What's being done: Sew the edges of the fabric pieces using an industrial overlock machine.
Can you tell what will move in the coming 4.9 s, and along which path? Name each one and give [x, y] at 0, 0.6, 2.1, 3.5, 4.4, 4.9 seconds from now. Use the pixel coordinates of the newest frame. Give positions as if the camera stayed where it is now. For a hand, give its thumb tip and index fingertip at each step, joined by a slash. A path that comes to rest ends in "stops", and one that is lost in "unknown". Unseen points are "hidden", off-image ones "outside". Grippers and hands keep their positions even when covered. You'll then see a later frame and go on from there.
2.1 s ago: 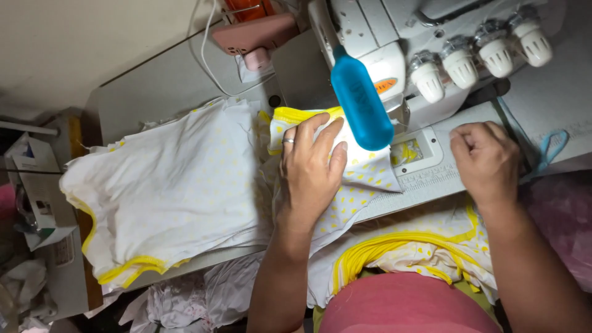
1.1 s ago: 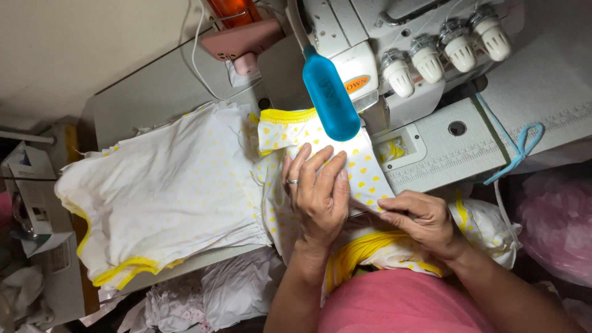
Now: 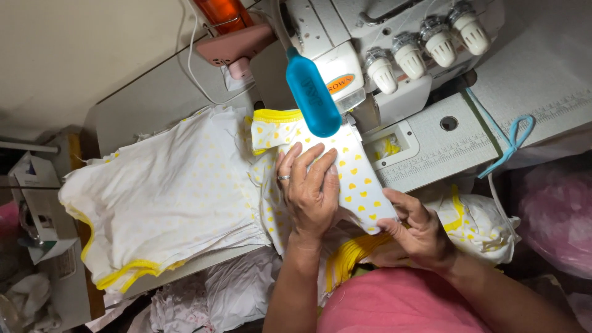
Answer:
white yellow-dotted garment with yellow trim: [326, 165] [300, 141] [137, 168] [173, 192] stops
white yellow-dotted garment with yellow trim: hidden hidden hidden [457, 209] [322, 200] [327, 199]
left hand: [333, 166]/[335, 152] [299, 110]/[305, 88] unknown
right hand: [379, 223]/[380, 194] [351, 165]/[342, 155] [211, 154]/[198, 154] [525, 231]/[530, 225] [379, 174]/[381, 170] [367, 178]/[371, 171]

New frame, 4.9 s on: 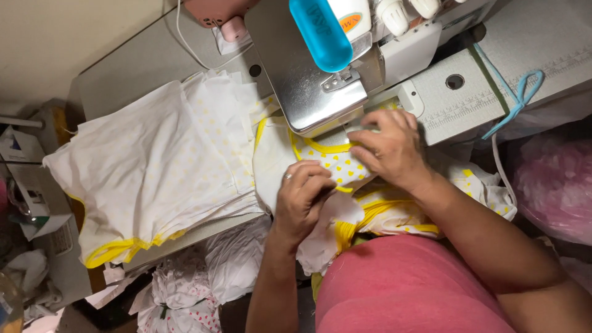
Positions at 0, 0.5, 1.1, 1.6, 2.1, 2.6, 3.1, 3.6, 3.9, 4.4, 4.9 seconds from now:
white yellow-dotted garment with yellow trim: [310, 166] [308, 165] [313, 166] [312, 180] [313, 181] [315, 180] [318, 182] [354, 196] [307, 212] [268, 137] [266, 134]
left hand: [338, 188]/[334, 185] [346, 172]/[348, 166] [337, 184]/[334, 181] [362, 178]/[357, 172] [366, 178]/[360, 175] [375, 176]/[370, 179] [350, 173]/[343, 178] [378, 245]/[367, 238] [282, 179]/[274, 179] [341, 76]/[318, 71] [325, 77]/[321, 93]
right hand: [350, 146]/[354, 140] [459, 86]/[455, 86] [388, 144]/[394, 142] [362, 179]/[361, 170] [367, 183]/[361, 175] [371, 196]/[363, 181] [369, 184]/[371, 178] [423, 242]/[427, 252] [319, 201]/[296, 206] [344, 116]/[334, 109] [354, 112]/[345, 108]

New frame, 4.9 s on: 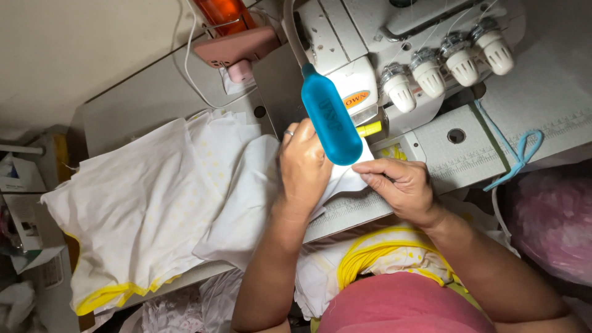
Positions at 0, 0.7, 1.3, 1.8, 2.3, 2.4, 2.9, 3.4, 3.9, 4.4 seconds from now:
white yellow-dotted garment with yellow trim: [273, 190] [293, 188] [273, 199] [277, 203] [279, 195] [294, 183] [341, 239] [405, 227] [411, 226] [333, 245]
left hand: [333, 136]/[329, 150] [324, 109]/[307, 70] [357, 174]/[347, 174] [363, 179]/[348, 177] [329, 141]/[328, 120] [314, 125]/[309, 103] [399, 227]/[381, 212] [406, 236]/[371, 183] [381, 260]/[364, 257] [321, 260]/[304, 213]
right hand: [361, 172]/[353, 168] [361, 179]/[363, 162] [372, 182]/[368, 165] [385, 173]/[384, 178] [441, 155]/[454, 138] [433, 160]/[445, 143] [447, 156]/[444, 148] [423, 213]/[397, 185] [439, 186]/[451, 188] [472, 148]/[445, 149]

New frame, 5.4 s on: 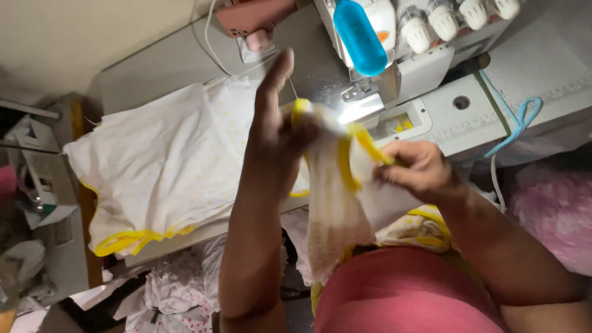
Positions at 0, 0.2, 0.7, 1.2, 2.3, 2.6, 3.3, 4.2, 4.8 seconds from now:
white yellow-dotted garment with yellow trim: [338, 185] [350, 172] [356, 156] [357, 156] [353, 160] [349, 162] [341, 191] [337, 211] [353, 218]
left hand: [315, 122]/[288, 63] [307, 85]/[302, 52] [339, 152]/[342, 142] [344, 139]/[340, 139] [333, 136]/[331, 137] [330, 137]/[327, 140] [375, 186]/[373, 186] [302, 196]/[318, 203] [339, 192]/[358, 212]
right hand: [382, 172]/[376, 170] [382, 134]/[380, 140] [383, 129]/[381, 133] [505, 92]/[509, 92] [467, 112]/[474, 105] [386, 132]/[388, 126] [377, 185]/[375, 176] [375, 181]/[372, 182] [380, 174]/[385, 187]

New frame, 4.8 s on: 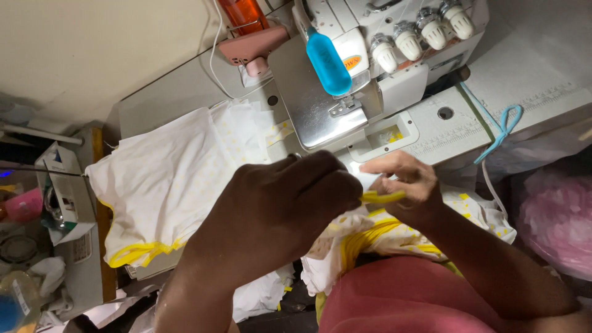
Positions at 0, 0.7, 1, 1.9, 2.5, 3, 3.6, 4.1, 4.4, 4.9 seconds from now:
white yellow-dotted garment with yellow trim: [347, 213] [364, 213] [354, 212] [322, 195] [318, 174] [316, 171] [322, 174] [330, 171] [338, 170] [329, 161]
left hand: [328, 185]/[344, 201] [367, 166]/[375, 191] [350, 151]/[371, 175] [244, 168]/[242, 165] [346, 140]/[341, 127] [350, 135]/[336, 130] [350, 129]/[347, 119] [346, 123]/[343, 129] [335, 106]/[336, 117] [318, 87]/[302, 52]
right hand: [374, 175]/[379, 187] [383, 182]/[387, 188] [355, 216]/[361, 185] [355, 241]/[365, 237] [357, 180]/[367, 164] [359, 168]/[361, 176] [364, 163]/[368, 171] [373, 173]/[375, 181] [371, 161]/[376, 168] [377, 163]/[382, 166]

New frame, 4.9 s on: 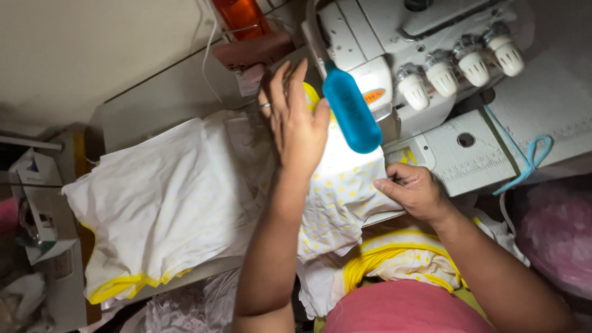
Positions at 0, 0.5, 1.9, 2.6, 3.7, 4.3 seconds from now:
white yellow-dotted garment with yellow trim: [331, 180] [340, 170] [329, 193] [327, 178] [334, 183] [317, 143]
left hand: [323, 103]/[308, 66] [340, 91]/[328, 60] [346, 199]/[346, 200] [379, 216]/[372, 208] [411, 245]/[410, 242] [328, 133]/[331, 111]
right hand: [381, 182]/[386, 185] [388, 177]/[394, 181] [462, 155]/[457, 157] [431, 180]/[396, 174] [410, 239]/[402, 203] [367, 186]/[358, 177]

